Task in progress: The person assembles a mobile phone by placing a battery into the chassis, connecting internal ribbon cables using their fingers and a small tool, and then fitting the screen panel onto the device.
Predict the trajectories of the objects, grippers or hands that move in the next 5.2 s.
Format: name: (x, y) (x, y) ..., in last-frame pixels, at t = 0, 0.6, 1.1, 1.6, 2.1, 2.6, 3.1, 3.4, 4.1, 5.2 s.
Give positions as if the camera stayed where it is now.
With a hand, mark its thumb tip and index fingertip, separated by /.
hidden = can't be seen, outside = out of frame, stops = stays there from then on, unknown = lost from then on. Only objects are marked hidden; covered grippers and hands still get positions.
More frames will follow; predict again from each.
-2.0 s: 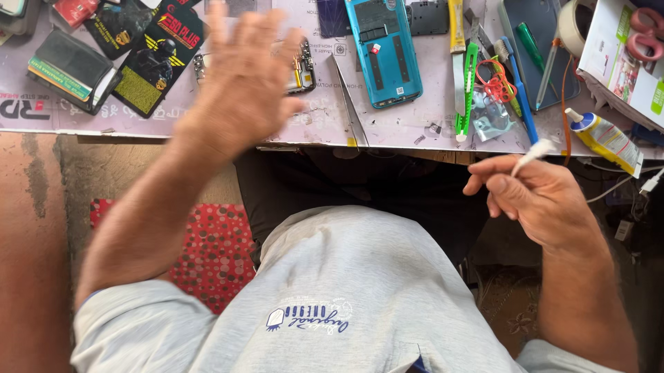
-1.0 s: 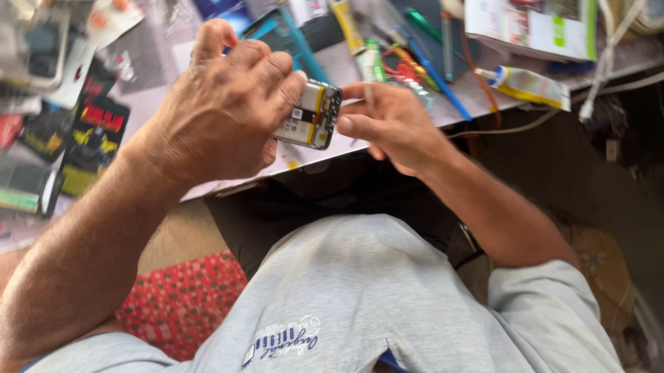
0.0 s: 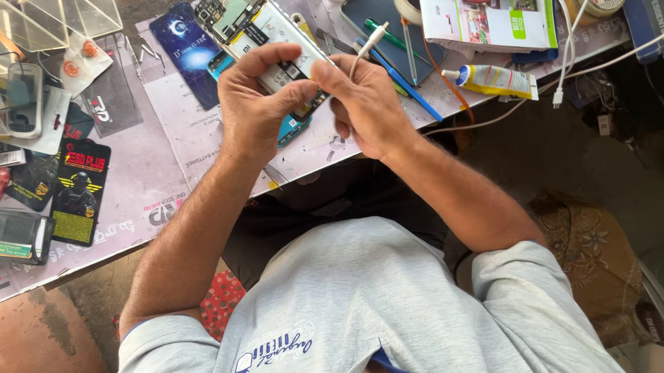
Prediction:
opened smartphone with exposed battery: (265, 50) (263, 55) (259, 45) (256, 39) (253, 40) (243, 34) (235, 31) (231, 32) (222, 34) (223, 36)
white charging cable: (368, 44) (336, 124) (307, 108) (305, 95) (298, 88) stops
left hand: (314, 87)/(298, 56) (275, 78)/(270, 53) (280, 75)/(270, 45) (280, 66)/(270, 38) (275, 63)/(266, 37) (278, 68)/(259, 39) (284, 71)/(259, 41) (285, 72)/(259, 42) (289, 74)/(259, 46) (291, 77)/(261, 46)
right hand: (326, 64)/(312, 76) (329, 138)/(329, 134) (308, 117)/(311, 100) (309, 106)/(312, 89) (300, 97)/(304, 84) stops

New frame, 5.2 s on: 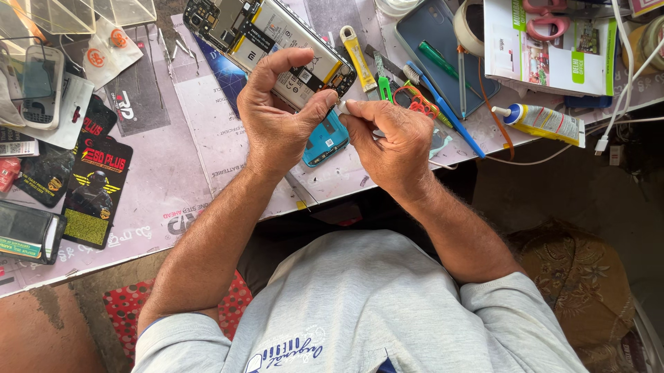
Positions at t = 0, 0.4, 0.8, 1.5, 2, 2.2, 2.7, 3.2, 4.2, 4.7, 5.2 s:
opened smartphone with exposed battery: (270, 44) (278, 44) (295, 52) (308, 49) (342, 62) (349, 62) (356, 58) (362, 61) (363, 59) (371, 65) (374, 66)
white charging cable: (343, 107) (355, 113) hidden hidden (427, 166) (431, 165) (429, 153) (431, 152) (425, 156) (428, 162) (432, 163)
left hand: (333, 96)/(308, 60) (340, 98)/(317, 61) (295, 87)/(327, 66) (334, 138)/(251, 35) (336, 94)/(337, 50) (342, 91)/(339, 53) (351, 85)/(343, 52) (350, 82)/(345, 55) (353, 79)/(350, 57) (356, 84)/(354, 56) (359, 84)/(356, 59)
right hand: (341, 116)/(351, 106) (356, 121)/(376, 95) (335, 119)/(357, 61) (350, 120)/(365, 79) (415, 126)/(397, 97) (426, 120)/(405, 89) (434, 119)/(408, 86) (435, 119)/(412, 81) (436, 126)/(401, 92) (441, 133)/(405, 93) (443, 134)/(404, 91)

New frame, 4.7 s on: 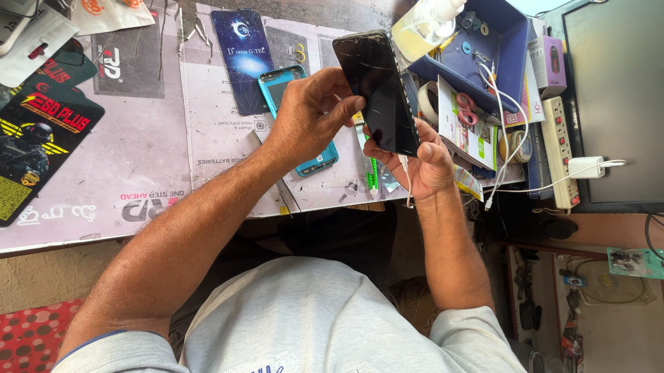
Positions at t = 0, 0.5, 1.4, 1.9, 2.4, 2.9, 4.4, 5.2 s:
opened smartphone with exposed battery: (377, 93) (378, 95) (378, 94) (376, 94) (341, 101) (326, 93) (321, 98) (320, 102)
white charging cable: (407, 173) (408, 175) (408, 174) (406, 172) (450, 189) (373, 155) (372, 165) (372, 164)
left hand: (361, 103)/(359, 83) (363, 104)/(361, 86) (363, 106)/(360, 88) (362, 104)/(359, 87) (347, 149)/(356, 96) (337, 129)/(341, 86) (340, 142)/(339, 92) (340, 138)/(338, 96)
right hand: (425, 150)/(392, 120) (426, 152)/(390, 120) (426, 152)/(391, 119) (426, 151)/(390, 121) (355, 162)/(385, 128) (374, 157)/(397, 114) (374, 147)/(382, 128) (372, 142)/(377, 124)

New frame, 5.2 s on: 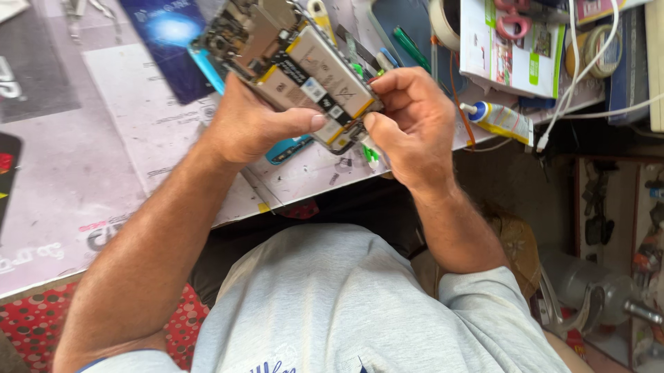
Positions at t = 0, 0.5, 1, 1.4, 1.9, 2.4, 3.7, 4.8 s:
opened smartphone with exposed battery: (290, 70) (318, 84) (316, 83) (323, 87) (315, 93) (288, 103) (244, 63) (247, 131)
white charging cable: (371, 147) (385, 163) (389, 164) (390, 171) (357, 200) (319, 200) (325, 134) hidden
left hand: (322, 120)/(316, 55) (338, 135)/(342, 90) (338, 133)/(339, 86) (338, 140)/(343, 94) (308, 104)/(324, 76) (285, 76)/(277, 43) (215, 30)/(191, 8) (220, 124)/(220, 81)
right hand: (370, 114)/(376, 89) (321, 70)/(331, 40) (318, 66)/(327, 54) (335, 58)/(325, 56) (340, 53)/(327, 53) (314, 77)/(300, 71) (310, 134)/(322, 129) (260, 123)/(250, 91)

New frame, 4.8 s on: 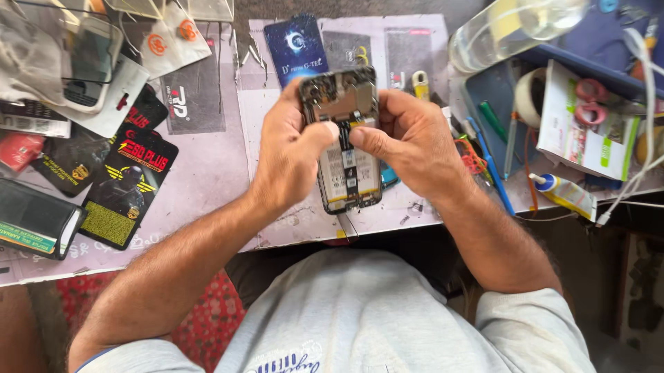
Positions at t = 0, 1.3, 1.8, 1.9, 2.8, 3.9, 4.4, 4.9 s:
opened smartphone with exposed battery: (343, 140) (320, 131) (323, 131) stops
left hand: (324, 131)/(330, 97) (325, 121)/(302, 85) (321, 119)/(302, 83) (325, 118)/(303, 80) (328, 116)/(308, 78) (329, 122)/(314, 79) (331, 122)/(310, 82) (332, 124)/(310, 83)
right hand: (357, 135)/(352, 108) (336, 129)/(327, 110) (342, 123)/(333, 111) (342, 126)/(332, 111) (343, 125)/(333, 112) (343, 129)/(335, 117) (340, 130)/(329, 116) (346, 133)/(331, 117)

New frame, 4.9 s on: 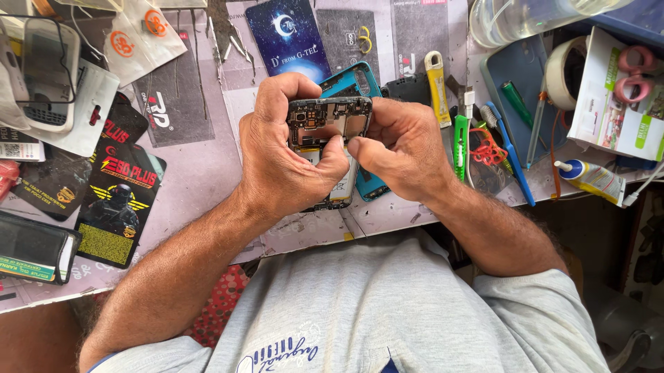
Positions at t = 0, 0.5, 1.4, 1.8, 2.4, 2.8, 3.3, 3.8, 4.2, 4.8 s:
opened smartphone with exposed battery: (328, 151) (330, 150) (330, 149) (344, 175) (349, 178) (349, 177) (349, 176) (345, 177) (348, 173) (345, 168)
left hand: (338, 137)/(310, 91) (343, 138)/(312, 93) (313, 131)/(305, 86) (320, 145)/(331, 94) (330, 149)/(339, 88) (331, 150)/(337, 86) (319, 144)/(330, 69) (325, 148)/(332, 78) (323, 141)/(337, 72) (328, 137)/(337, 73)
right hand: (356, 145)/(337, 125) (352, 142)/(341, 125) (344, 164)/(336, 140) (351, 182)/(338, 167) (349, 185)/(347, 174) (351, 185)/(358, 173) (351, 182)/(345, 169) (348, 184)/(351, 172) (351, 180)/(341, 161) (349, 174)/(348, 165)

